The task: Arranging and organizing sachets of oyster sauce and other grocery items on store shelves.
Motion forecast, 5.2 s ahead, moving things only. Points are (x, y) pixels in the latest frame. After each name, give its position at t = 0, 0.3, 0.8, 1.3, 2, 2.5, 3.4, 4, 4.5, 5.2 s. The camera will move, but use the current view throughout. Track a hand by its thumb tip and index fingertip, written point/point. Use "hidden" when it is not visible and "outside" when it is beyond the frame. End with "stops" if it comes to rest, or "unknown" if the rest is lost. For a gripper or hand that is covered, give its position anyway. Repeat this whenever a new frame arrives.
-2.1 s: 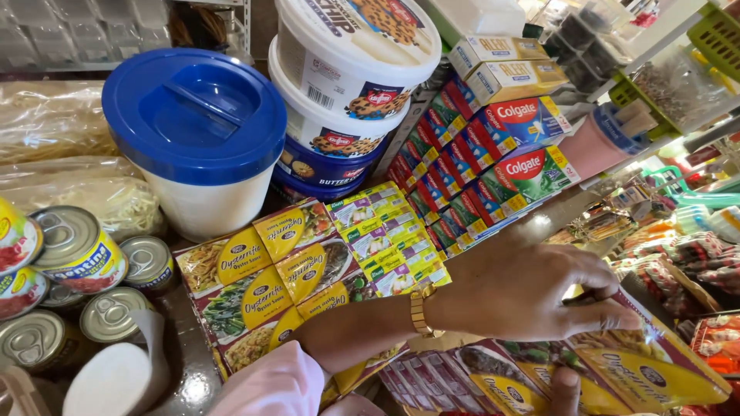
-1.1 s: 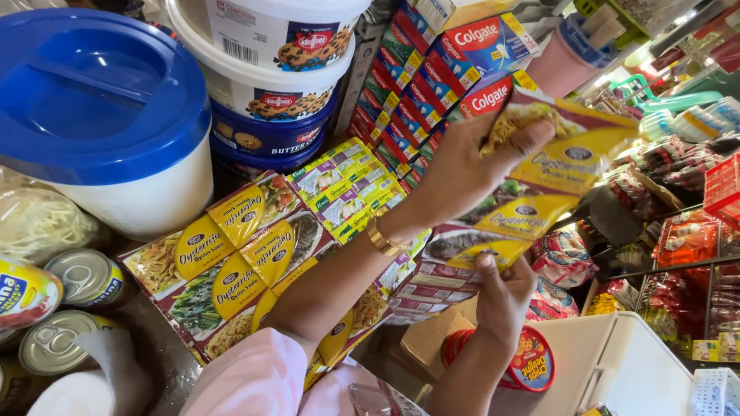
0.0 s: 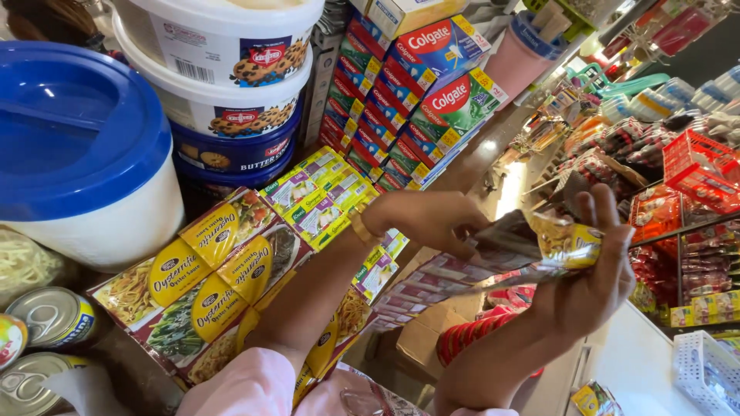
yellow and maroon oyster sauce sachet strip: (497, 263) (504, 262) (473, 281) (464, 288) (491, 303) (484, 281) (440, 241) (414, 221) (474, 235) (535, 245)
left hand: (481, 265)/(495, 251) (490, 217)/(492, 217) (495, 234)/(526, 233) (495, 242)/(530, 229) (523, 293)/(501, 277) (529, 258)/(534, 245) (471, 133)/(468, 131) (426, 104)/(425, 96) (515, 146)/(510, 137) (578, 214)/(566, 200)
right hand: (632, 236)/(601, 206) (610, 273)/(595, 238) (520, 279)/(540, 261) (511, 277)/(522, 269) (541, 286)/(555, 276) (490, 303)/(485, 283) (434, 307)/(432, 294) (498, 335)/(505, 314) (613, 274)/(603, 256) (605, 223)/(643, 205)

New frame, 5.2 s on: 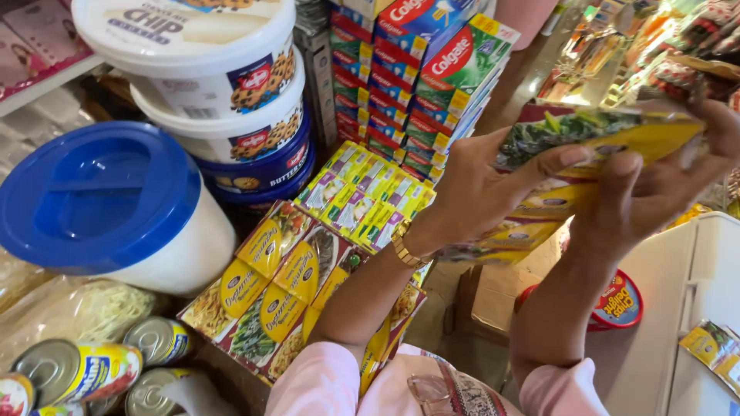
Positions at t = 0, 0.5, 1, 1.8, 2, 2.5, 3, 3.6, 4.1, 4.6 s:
yellow and maroon oyster sauce sachet strip: (543, 196) (511, 146) (362, 223) (252, 355) (244, 358) (248, 364) (244, 357) stops
left hand: (568, 156)/(561, 142) (490, 64)/(478, 74) unknown
right hand: (607, 159)/(658, 128) (521, 204)/(522, 185) (397, 280)/(398, 252) (299, 384)/(290, 334) (286, 385)/(275, 342) (291, 371)/(283, 344) outside/(254, 397) outside outside outside

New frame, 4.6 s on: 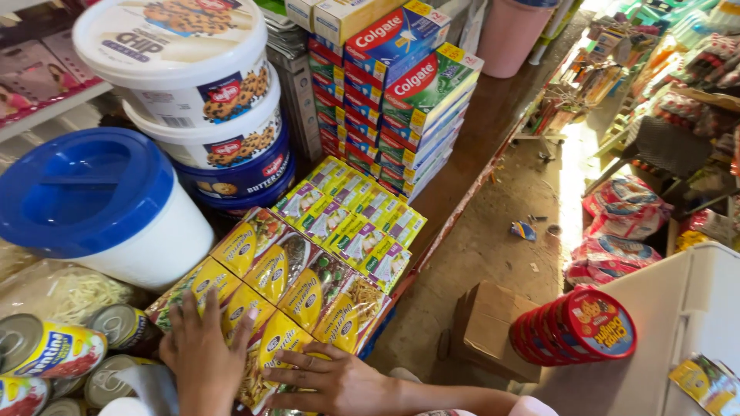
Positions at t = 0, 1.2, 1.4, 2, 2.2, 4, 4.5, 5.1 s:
left hand: (253, 313)/(210, 288) (251, 318)/(209, 298) (253, 326)/(214, 306) (318, 351)/(299, 318) (313, 349)/(296, 320) unknown
right hand: (303, 411)/(275, 400) (301, 314)/(292, 285) (302, 314)/(295, 287) (354, 333)/(339, 319) (356, 330)/(340, 318) (388, 366)/(379, 355) (482, 356)/(480, 348) (644, 387)/(649, 383)

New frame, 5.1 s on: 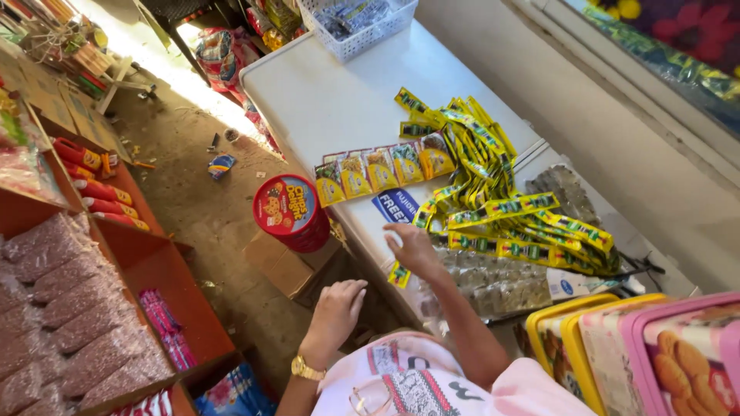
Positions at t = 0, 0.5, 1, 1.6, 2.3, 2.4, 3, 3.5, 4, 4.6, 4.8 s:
yellow and maroon oyster sauce sachet strip: (384, 170) (384, 170) (392, 165) (396, 170) (461, 72) (468, 79) (329, 127) (305, 231) outside outside outside
left hand: (362, 291)/(363, 282) (381, 216)/(363, 189) (387, 216)/(366, 188) (372, 207)/(367, 201) (405, 101)/(398, 103) (411, 94)/(407, 96) (221, 152)/(240, 140) (248, 278)/(246, 269) (304, 352)/(289, 350) outside outside
right hand: (384, 242)/(384, 233) (420, 188)/(435, 171) (425, 183)/(439, 169) (421, 188)/(439, 172) (413, 203)/(438, 174) (395, 207)/(426, 174) (470, 158)/(478, 146) (443, 152)/(445, 135) (261, 252)/(249, 241) unknown

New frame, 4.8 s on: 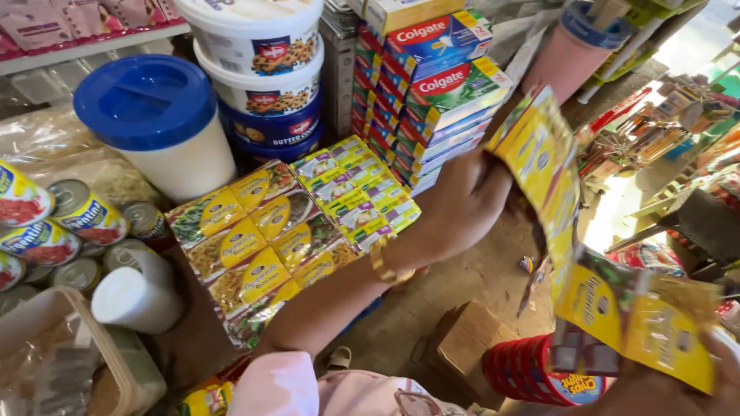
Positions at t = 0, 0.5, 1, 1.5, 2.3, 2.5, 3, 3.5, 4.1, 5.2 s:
yellow and maroon oyster sauce sachet strip: (561, 231) (544, 229) (547, 225) (569, 244) (538, 287) (552, 289) (562, 319) (556, 327) (562, 331) (544, 347)
left hand: (507, 172)/(519, 173) (517, 148)/(551, 144) (527, 192)/(575, 168) (530, 219)/(521, 202) (572, 253)/(574, 229) (577, 260)/(580, 233) (610, 251)/(609, 246) (609, 264)/(600, 259) (611, 273)/(607, 281) (615, 304)/(626, 302)

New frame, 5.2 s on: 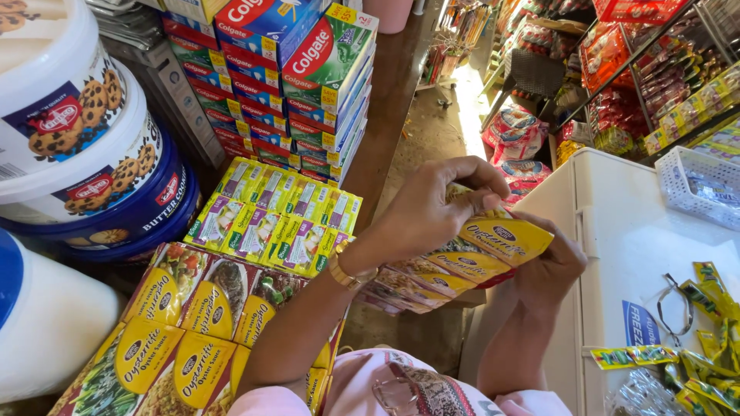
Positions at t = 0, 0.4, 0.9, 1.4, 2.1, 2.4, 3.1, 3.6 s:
yellow and maroon oyster sauce sachet strip: (462, 261) (477, 268) (474, 265) (476, 240) (516, 227) (519, 204) (437, 150) (376, 157)
left hand: (494, 200)/(500, 194) (482, 218)/(487, 200) (477, 206)/(482, 197) (474, 176)/(488, 165) (502, 229)/(508, 182) (501, 197)/(501, 170) (413, 138)/(406, 121) (352, 155)/(348, 133)
right hand: (520, 228)/(515, 216) (533, 218)/(528, 214) (541, 212)/(545, 212) (465, 241)/(483, 217) (551, 215)/(573, 188) (513, 214)/(520, 195) (414, 244)/(418, 230) (404, 283)/(419, 252)

